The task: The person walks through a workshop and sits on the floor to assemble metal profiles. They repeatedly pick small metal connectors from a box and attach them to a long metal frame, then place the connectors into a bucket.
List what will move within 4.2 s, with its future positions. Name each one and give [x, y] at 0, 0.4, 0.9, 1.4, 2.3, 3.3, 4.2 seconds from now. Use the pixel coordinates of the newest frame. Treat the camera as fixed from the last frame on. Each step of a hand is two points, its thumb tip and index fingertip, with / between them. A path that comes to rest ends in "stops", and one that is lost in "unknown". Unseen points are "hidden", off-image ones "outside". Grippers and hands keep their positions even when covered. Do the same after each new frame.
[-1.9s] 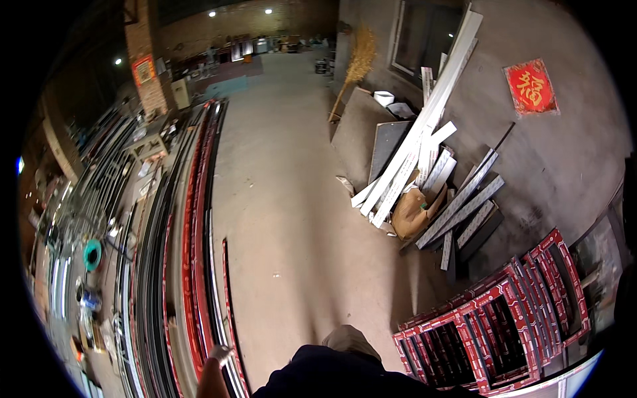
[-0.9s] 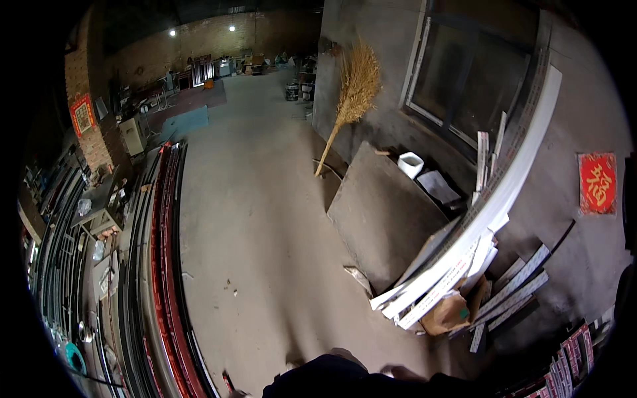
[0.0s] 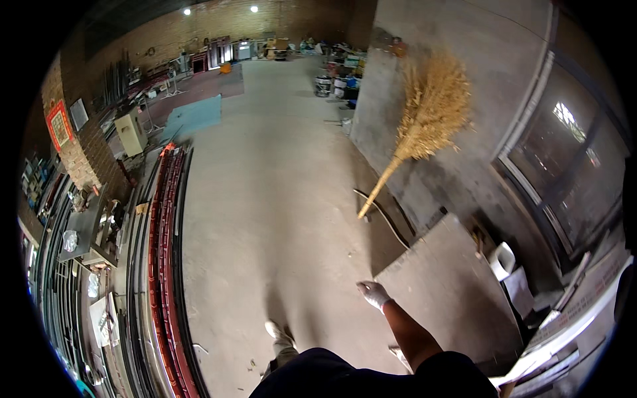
left hand: [262, 393]/[261, 395] [204, 252]/[204, 254] [225, 224]/[226, 230] [211, 156]/[211, 159] [229, 123]/[227, 128] [225, 94]/[224, 97] [215, 80]/[214, 82]
right hand: [365, 290]/[365, 290] [343, 287]/[344, 295] [301, 144]/[301, 149] [295, 170]/[298, 176] [274, 93]/[276, 95] [252, 57]/[252, 59] [237, 66]/[238, 69]

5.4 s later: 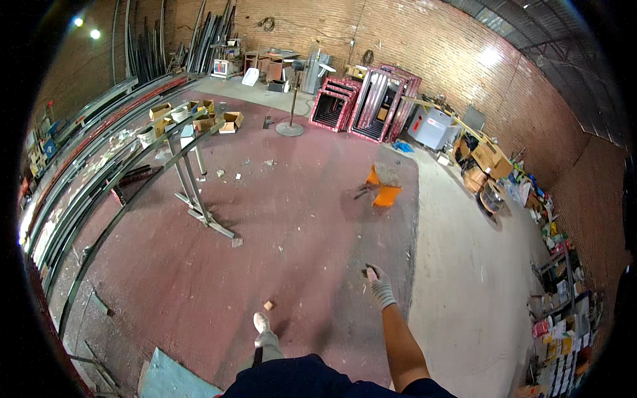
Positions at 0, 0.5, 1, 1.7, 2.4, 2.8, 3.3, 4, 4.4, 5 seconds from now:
left hand: [239, 379]/[238, 382] [220, 236]/[222, 237] [254, 251]/[252, 255] [252, 120]/[249, 126] [238, 118]/[236, 121] [206, 111]/[205, 115] [193, 126]/[193, 132] [146, 128]/[147, 131] [162, 123]/[163, 127] [158, 127]/[159, 130]
right hand: [367, 273]/[364, 272] [342, 289]/[344, 295] [336, 155]/[335, 157] [298, 153]/[300, 157] [281, 113]/[283, 115] [246, 111]/[249, 114] [214, 99]/[215, 101] [191, 106]/[193, 109] [176, 99]/[177, 102] [171, 116]/[172, 118]

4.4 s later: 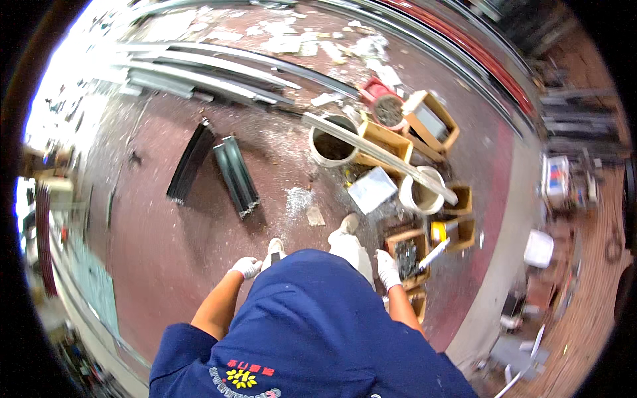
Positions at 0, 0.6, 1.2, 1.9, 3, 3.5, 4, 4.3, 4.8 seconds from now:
bundle of short black metal profiles: [237, 176] [237, 176] [240, 174] [238, 177] [249, 202] [261, 190] stops
left hand: [261, 263]/[257, 266] [295, 216]/[292, 218] [253, 202]/[254, 209] [250, 197]/[254, 201] [269, 223]/[271, 227] [275, 250]/[280, 255] [273, 228]/[274, 228] [256, 202]/[260, 202] [313, 179]/[314, 178]
right hand: [379, 254]/[377, 253] [367, 212]/[367, 212] [334, 190]/[331, 187] [342, 192]/[340, 188] [334, 193]/[333, 189] [333, 196]/[332, 190] [327, 195]/[327, 190] [364, 190]/[362, 185] [387, 202]/[388, 204]

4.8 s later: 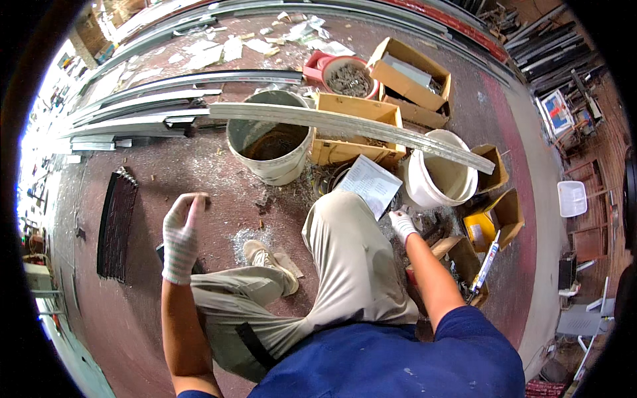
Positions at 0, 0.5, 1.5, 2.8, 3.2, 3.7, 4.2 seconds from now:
white paper sheet: [368, 185] [350, 198] [401, 241] stops
caulking gun with blue and white tube: [485, 267] [485, 267] [485, 267] [510, 201] [488, 199] stops
cardboard box of metal connectors: [460, 271] [460, 271] [453, 274] [442, 279] [442, 279] [440, 282] [427, 289]
left hand: [193, 205]/[199, 202] [242, 189]/[244, 183] [263, 192]/[259, 185] [225, 217]/[222, 211] [240, 207]/[238, 202] [275, 188]/[273, 182] [275, 192]/[271, 185]
right hand: [378, 212]/[381, 215] [364, 226]/[365, 226] [416, 271]/[424, 265] [504, 226]/[517, 215] [489, 231]/[494, 217] [409, 296]/[415, 297] [397, 303]/[400, 301]

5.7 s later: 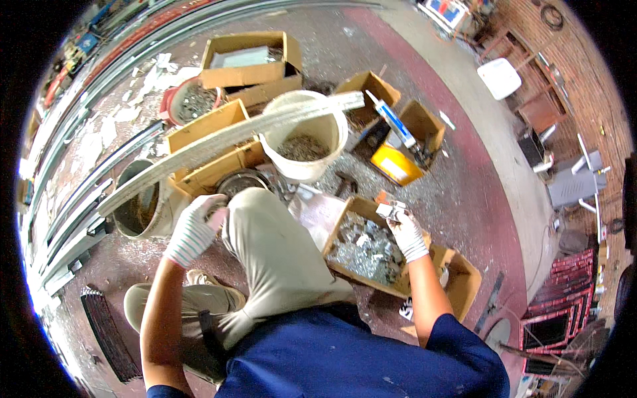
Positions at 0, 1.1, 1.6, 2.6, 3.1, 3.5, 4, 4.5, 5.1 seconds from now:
bunch of silver metal connectors: [390, 210] [142, 194] [136, 192] [165, 179] hidden hidden hidden hidden hidden
left hand: [226, 211]/[225, 197] [119, 201]/[123, 196] [128, 200]/[116, 193] [154, 202]/[136, 183] [145, 188]/[121, 168] [136, 206]/[113, 186] [148, 213]/[128, 196] [155, 203]/[139, 188] [146, 205]/[140, 194]
right hand: [400, 213]/[398, 208] [138, 198]/[137, 193] [137, 193]/[137, 186] [162, 185]/[165, 176] [130, 175]/[140, 166] [128, 180]/[139, 165] [139, 190]/[128, 172] [139, 177]/[132, 153] [324, 161]/[330, 145]

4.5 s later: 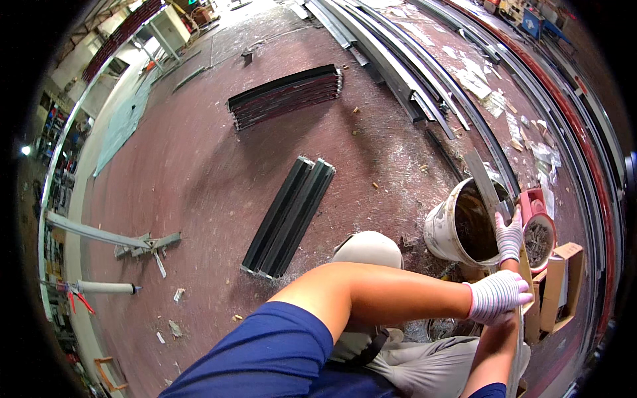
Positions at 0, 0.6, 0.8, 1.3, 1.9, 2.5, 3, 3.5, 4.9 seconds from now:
left hand: [506, 315]/[523, 298] [505, 298]/[514, 287] [505, 281]/[514, 270] [478, 267]/[494, 256] [472, 273]/[486, 264] outside outside outside outside
right hand: [498, 215]/[518, 204] outside/[489, 397] outside outside outside outside outside outside outside

